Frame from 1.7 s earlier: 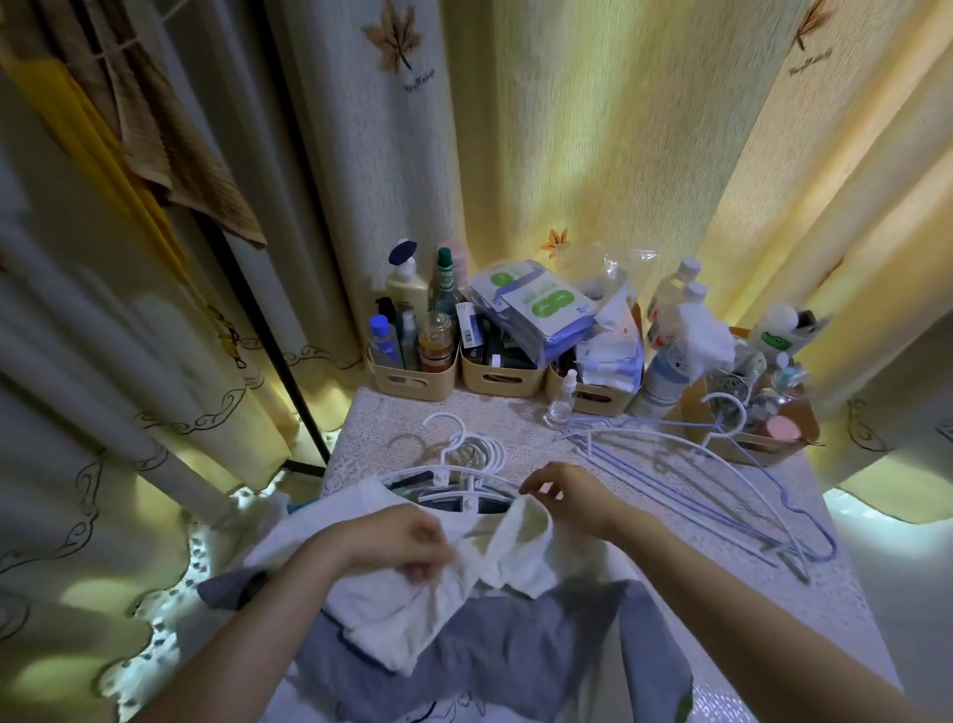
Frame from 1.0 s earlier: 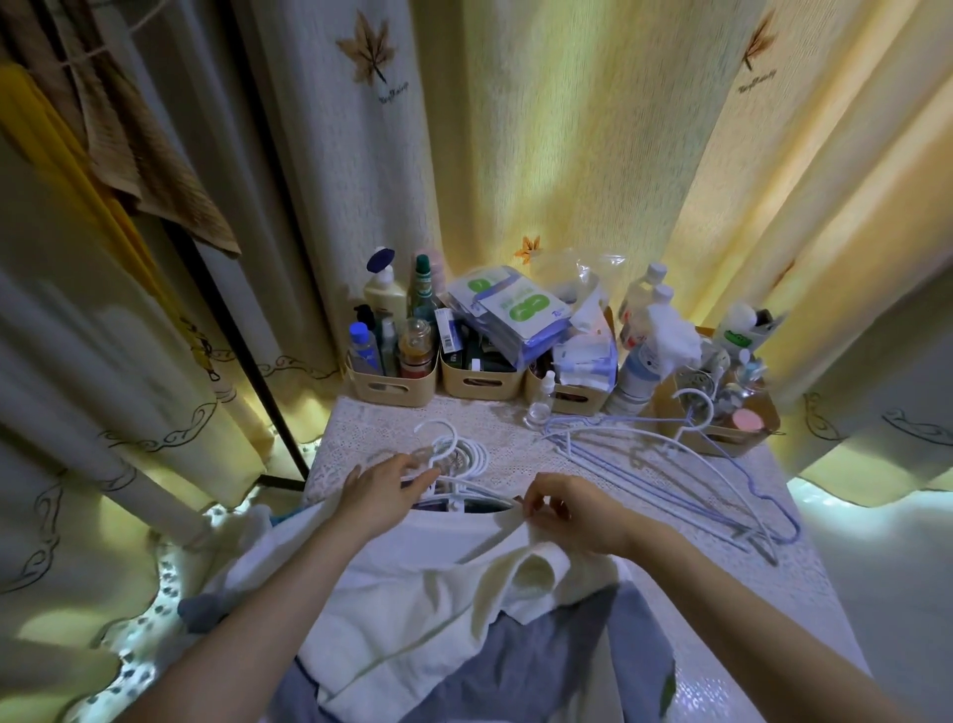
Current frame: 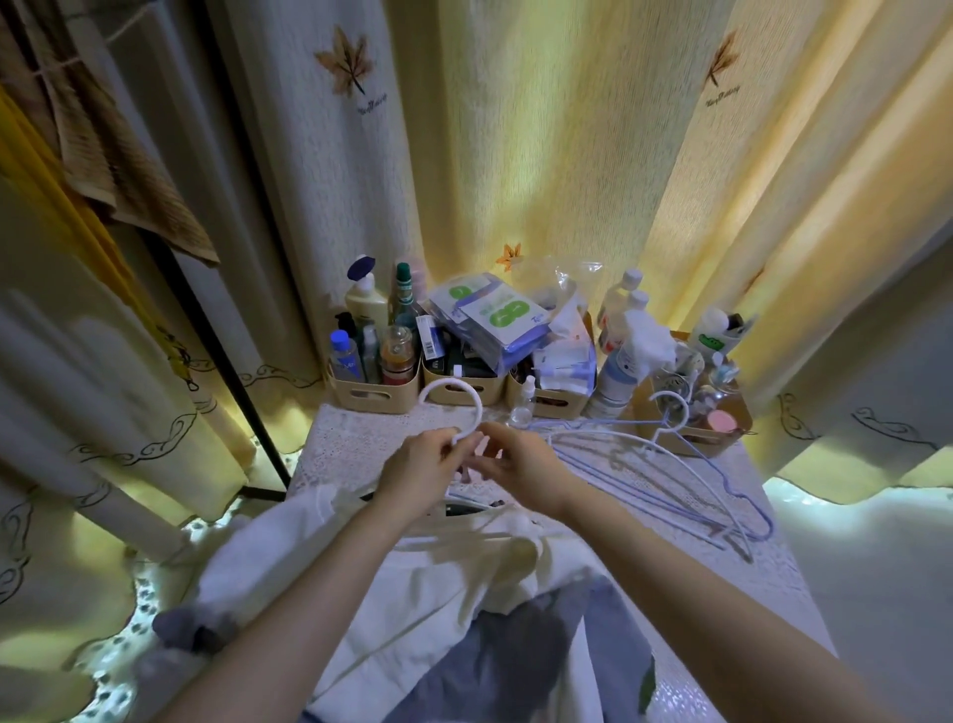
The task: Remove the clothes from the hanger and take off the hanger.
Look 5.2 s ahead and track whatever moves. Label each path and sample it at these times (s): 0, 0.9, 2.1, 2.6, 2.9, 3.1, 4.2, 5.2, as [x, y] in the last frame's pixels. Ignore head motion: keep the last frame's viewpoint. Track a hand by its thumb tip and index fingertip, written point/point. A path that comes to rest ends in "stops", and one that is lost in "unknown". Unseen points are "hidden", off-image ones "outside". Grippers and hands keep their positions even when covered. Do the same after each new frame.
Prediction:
white plastic hanger: [462, 474] [649, 468] stops
white plastic hanger: hidden [438, 505] [440, 507] [430, 515] [446, 522] [443, 524] [539, 498] [632, 498]
cream white shirt: [417, 589] [411, 598] [434, 652] stops
olive green shirt: hidden hidden [436, 566] [427, 573] [448, 573] [446, 571] [438, 567] [454, 581]
left hand: [478, 434]/[467, 462] [347, 502]/[335, 487] [399, 514]/[396, 504] [409, 517]/[407, 518] [454, 524]/[444, 520] [455, 517]/[446, 523] [419, 514]/[417, 495] [428, 569]/[431, 553]
right hand: [467, 456]/[464, 445] [664, 452]/[661, 456] [537, 532]/[532, 518] [516, 532]/[509, 520] [508, 537]/[499, 524] [498, 531]/[488, 521] [571, 470]/[560, 460] [658, 475]/[657, 470]

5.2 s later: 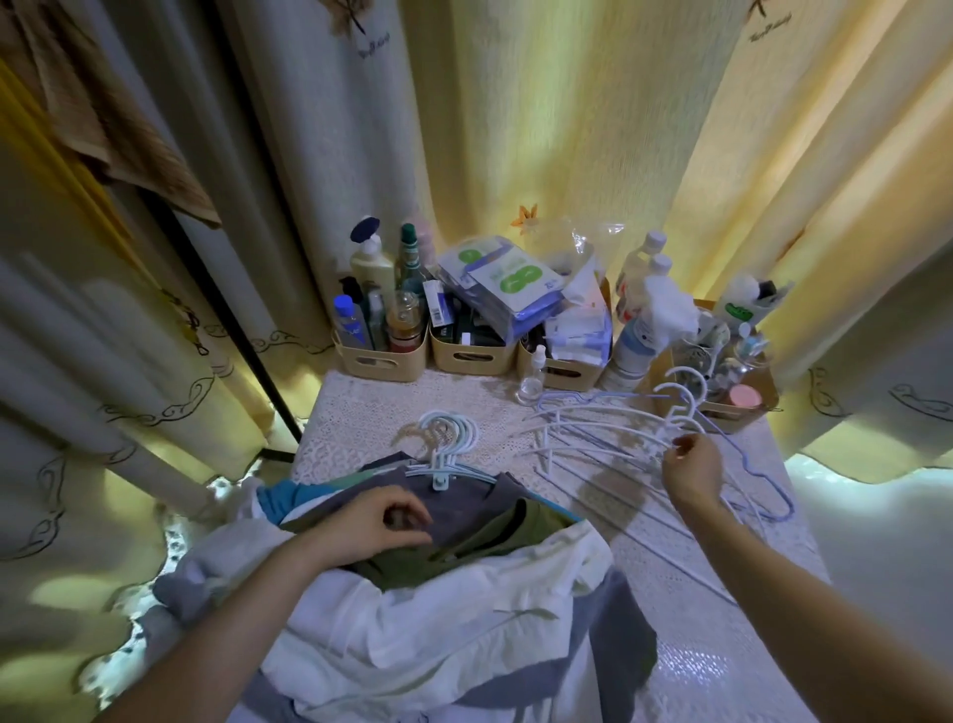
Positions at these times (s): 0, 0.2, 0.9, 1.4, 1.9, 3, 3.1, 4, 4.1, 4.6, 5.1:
white plastic hanger: [643, 474] [648, 493] [648, 493] [648, 493] [648, 493] [648, 493] [648, 493] [650, 464] [650, 461] [664, 435] [659, 425]
pale green plastic hanger: [442, 473] [442, 473] [443, 475] [417, 471] [415, 467] [636, 475] [653, 493] [647, 487] [647, 484] [664, 457] [660, 449]
white plastic hanger: hidden hidden hidden hidden hidden hidden hidden [654, 451] [654, 449] [666, 434] [662, 424]
dark gray-purple shirt: [454, 504] [446, 499] [444, 503] [451, 500] [457, 505] [462, 513] [468, 522] stops
left hand: [429, 539]/[433, 523] [402, 498]/[389, 462] [442, 480]/[438, 468] [416, 443]/[400, 465] [404, 441]/[395, 460] [435, 496]/[433, 511] [445, 494]/[406, 526] [456, 509]/[444, 524] [457, 508]/[446, 525] stops
right hand: [673, 451]/[673, 446] [565, 457]/[558, 450] [502, 487]/[492, 479] [531, 481]/[524, 498] [574, 521]/[587, 521] [663, 446]/[655, 435] [693, 470]/[689, 462] [668, 471]/[703, 446] [665, 475]/[704, 441] [698, 433]/[715, 419] [685, 428]/[742, 413]

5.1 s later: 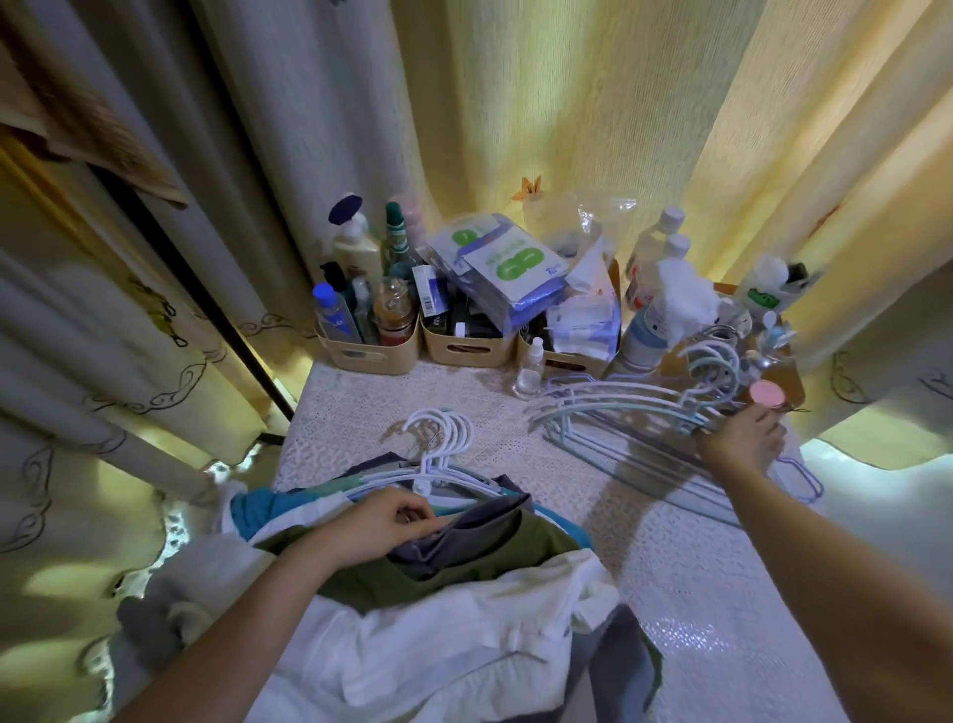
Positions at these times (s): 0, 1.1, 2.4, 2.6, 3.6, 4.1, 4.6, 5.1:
white plastic hanger: [423, 480] [380, 475] [357, 472] [372, 459] [669, 463] [646, 480] [640, 492] [640, 492]
dark gray-purple shirt: [462, 537] [427, 525] [427, 525] [427, 525] [427, 525] [450, 544] [408, 636] [396, 635]
white shirt: [444, 504] [441, 504] [414, 527] [407, 516] [340, 494] [372, 576] [352, 637] [304, 661]
teal blue shirt: [271, 508] [271, 508] [271, 508] [271, 508] [271, 508] [271, 508] [422, 527] [413, 529]
left hand: [444, 524]/[438, 535] [333, 478]/[324, 488] [346, 432]/[356, 455] [363, 419]/[368, 439] [360, 495]/[340, 446] [394, 558]/[395, 548] [372, 501]/[365, 469] [332, 478]/[337, 472]
right hand: [699, 428]/[763, 413] [522, 518]/[523, 512] [551, 537]/[556, 553] [607, 488]/[591, 479] [680, 441]/[679, 442] [659, 449]/[663, 445] [482, 627]/[474, 612] [500, 484]/[497, 463]

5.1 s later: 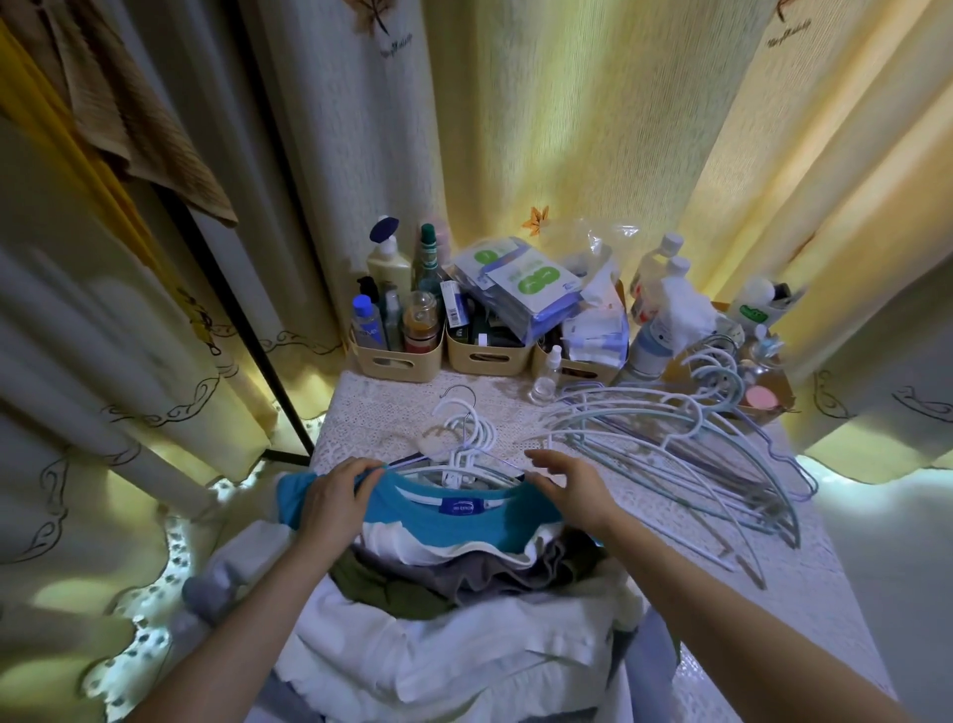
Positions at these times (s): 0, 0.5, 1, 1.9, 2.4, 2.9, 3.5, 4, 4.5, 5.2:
lavender wire hanger: [451, 473] [428, 477] [420, 452] [389, 435] [470, 462] [668, 461] [650, 485] stops
white plastic hanger: hidden hidden hidden hidden hidden hidden [453, 473] [453, 473] [453, 476] [402, 468]
dark gray-purple shirt: [476, 574] [476, 574] [476, 574] [476, 574] [476, 574] [476, 574] [496, 554] [483, 566] stops
white shirt: [432, 549] [432, 549] [432, 549] [432, 549] [432, 549] [432, 549] [432, 549] [508, 544] [504, 532] [504, 532]
teal blue shirt: [447, 519] [421, 533] [424, 490] [435, 481] [361, 488] [442, 507] [443, 526] [430, 545] [430, 532] [430, 532]
light green shirt: hidden [413, 495] [413, 495] [413, 495] [413, 495] [413, 495] [413, 495] [472, 500] [465, 494] [457, 502]
left hand: [373, 470]/[376, 465] [353, 497]/[356, 505] [402, 438]/[411, 434] [384, 411]/[387, 425] [467, 461]/[473, 460] [417, 541]/[424, 521] [453, 566]/[470, 518] [459, 506]/[457, 499] [433, 490]/[410, 483] [388, 443]/[376, 470]
right hand: [529, 474]/[524, 457] [493, 479]/[474, 475] [472, 459]/[460, 452] [585, 509]/[593, 501] [453, 482]/[442, 435] [689, 414]/[688, 437] [671, 445]/[677, 449] [496, 559]/[508, 561] [534, 503]/[540, 495] [572, 537]/[561, 530]

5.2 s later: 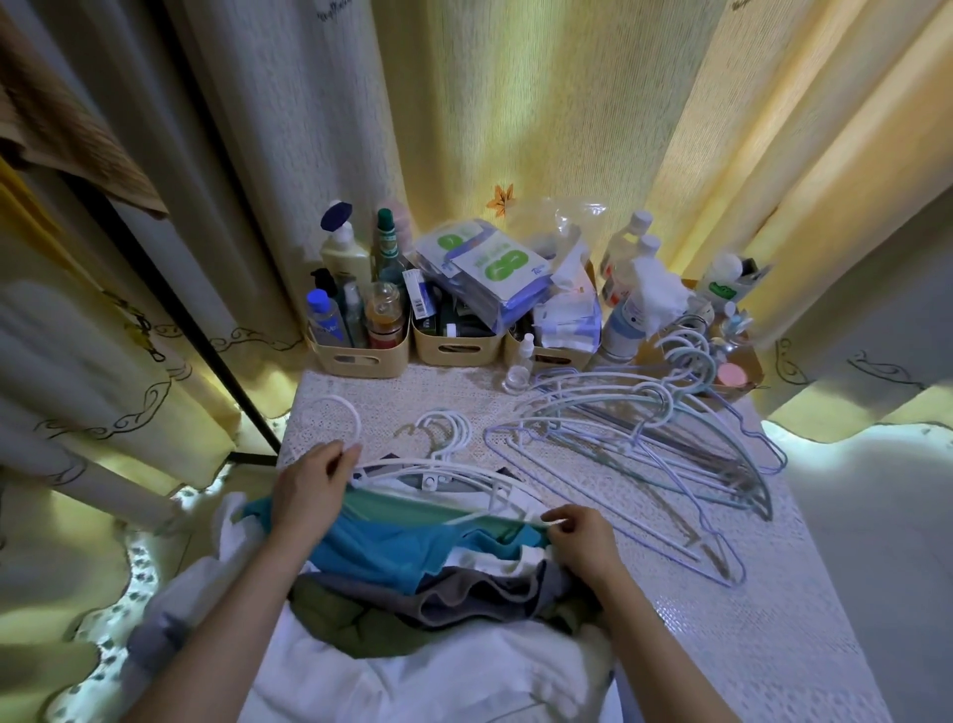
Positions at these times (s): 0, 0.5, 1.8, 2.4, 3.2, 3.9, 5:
white plastic hanger: [372, 476] [522, 456] [631, 475] stops
white plastic hanger: [432, 476] hidden [443, 480] [427, 469] [493, 462] [470, 464] [484, 471]
light green shirt: [432, 514] [452, 524] stops
white T-shirt: [454, 496] hidden [458, 500] [456, 504] [428, 502] [411, 511] [415, 507]
left hand: [356, 449]/[344, 479] [461, 456]/[452, 436] [434, 464]/[419, 488] [434, 450]/[408, 473] [360, 509]/[349, 511] [352, 546]/[330, 516] [334, 540]/[334, 519]
right hand: [553, 529]/[542, 522] [533, 451]/[528, 441] [502, 506]/[505, 511] [505, 466]/[497, 448] [507, 425]/[503, 420] [489, 428]/[484, 422] [501, 436]/[496, 439]

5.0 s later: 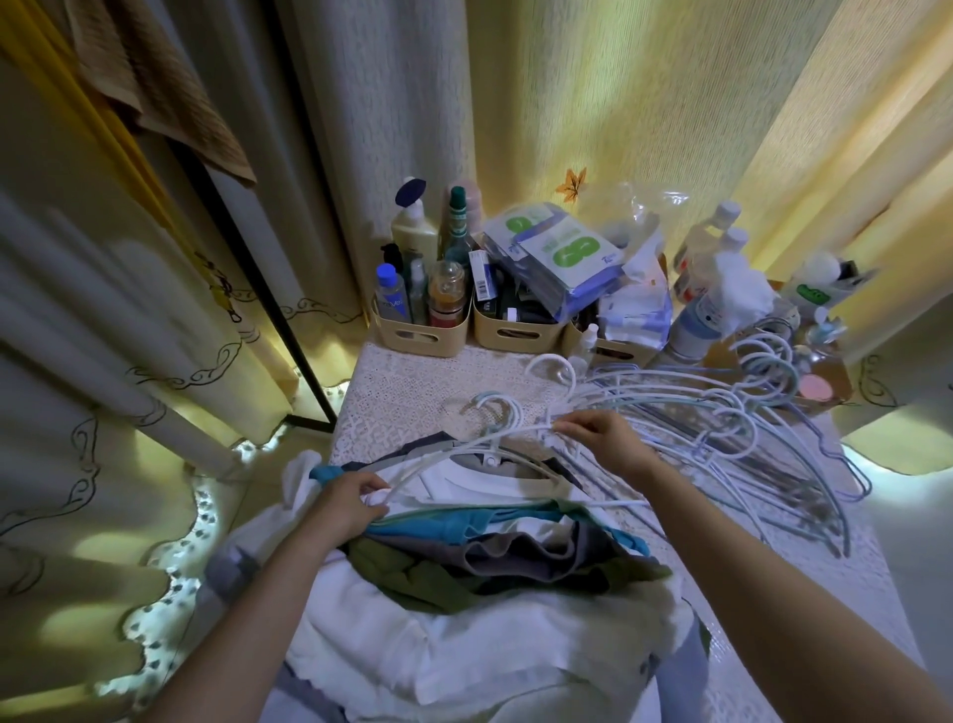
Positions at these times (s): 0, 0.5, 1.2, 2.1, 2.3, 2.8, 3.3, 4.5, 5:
white plastic hanger: [536, 459] [531, 450] [675, 479] [669, 493] stops
white plastic hanger: [493, 455] [493, 455] [493, 455] [493, 455] [493, 455] [497, 485] [479, 482] [481, 460] [453, 461]
white shirt: [529, 526] [529, 526] [529, 526] [526, 554] [529, 573] [534, 549] stops
teal blue shirt: [447, 525] [444, 520] [446, 520] [451, 532] [453, 541] [489, 528] [489, 528] [489, 528] [437, 526]
white T-shirt: [462, 486] [452, 484] [470, 480] [502, 499] [508, 511] [517, 501] [513, 502] [486, 490] [466, 484]
left hand: [384, 508]/[384, 488] [382, 498]/[380, 498] [409, 491]/[404, 503] [466, 474]/[472, 451] [486, 472]/[465, 456] [497, 474]/[472, 496] [477, 464]/[460, 483] [480, 459]/[467, 460] [398, 495]/[402, 471]
right hand: [557, 426]/[550, 429] [544, 411]/[542, 424] [696, 460]/[695, 467] [533, 542]/[554, 557] [519, 553]/[553, 573] [561, 500]/[550, 498] [583, 524]/[580, 527] [494, 458]/[484, 454] [466, 450]/[456, 445]

